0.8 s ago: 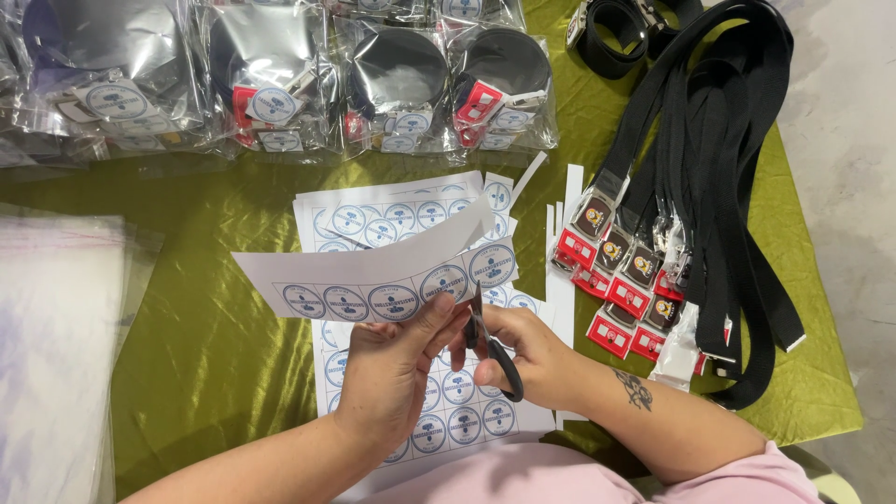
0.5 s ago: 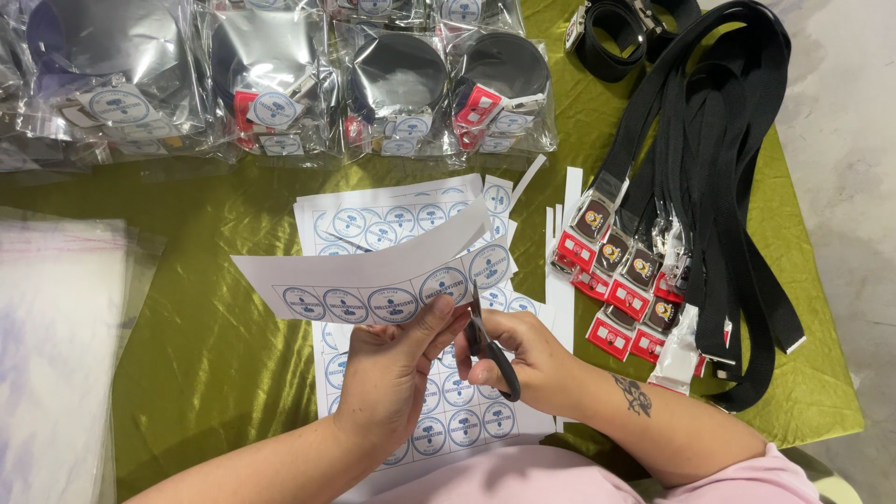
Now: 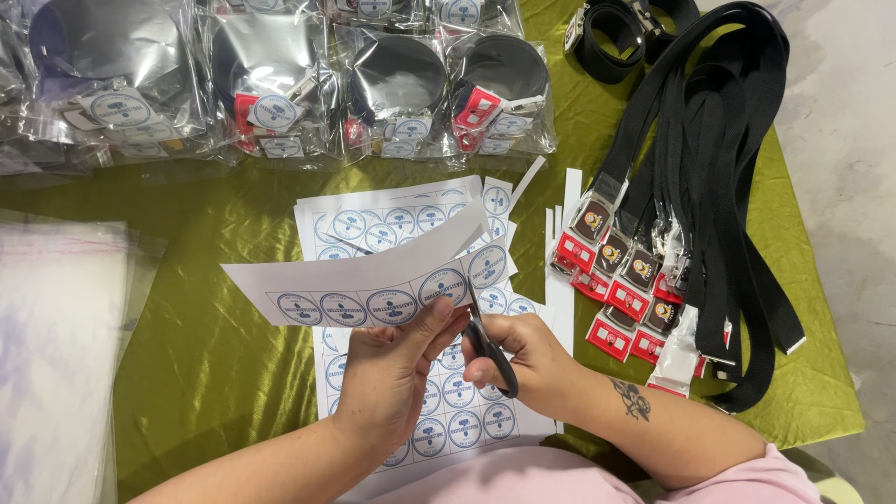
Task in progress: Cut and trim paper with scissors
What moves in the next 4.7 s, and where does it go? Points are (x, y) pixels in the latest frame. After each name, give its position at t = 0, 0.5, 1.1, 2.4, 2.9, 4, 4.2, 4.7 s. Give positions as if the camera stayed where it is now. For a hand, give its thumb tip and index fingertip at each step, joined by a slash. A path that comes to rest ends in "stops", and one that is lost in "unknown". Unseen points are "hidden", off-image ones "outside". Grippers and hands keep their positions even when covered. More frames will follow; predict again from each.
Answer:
black-handled scissors: (482, 336) (486, 335) (489, 329) (512, 330) (511, 315) (486, 352) stops
paper strip with blue round labels: (370, 287) (381, 288) (380, 287) (405, 287) (381, 255) (428, 237) (434, 239) (433, 242)
left hand: (443, 308)/(444, 325) (451, 312)/(444, 342) (458, 313)/(463, 330) (476, 326)/(481, 316) (455, 303)/(457, 294) (442, 300)/(435, 307) (443, 300)/(437, 308) (445, 304)/(443, 304)
right hand: (470, 370)/(473, 367) (473, 372)/(474, 364) (473, 365)/(478, 363) (502, 362)/(484, 357) (492, 344)/(493, 350) (489, 391)/(472, 374) (492, 392)/(471, 372) (484, 386)/(478, 369)

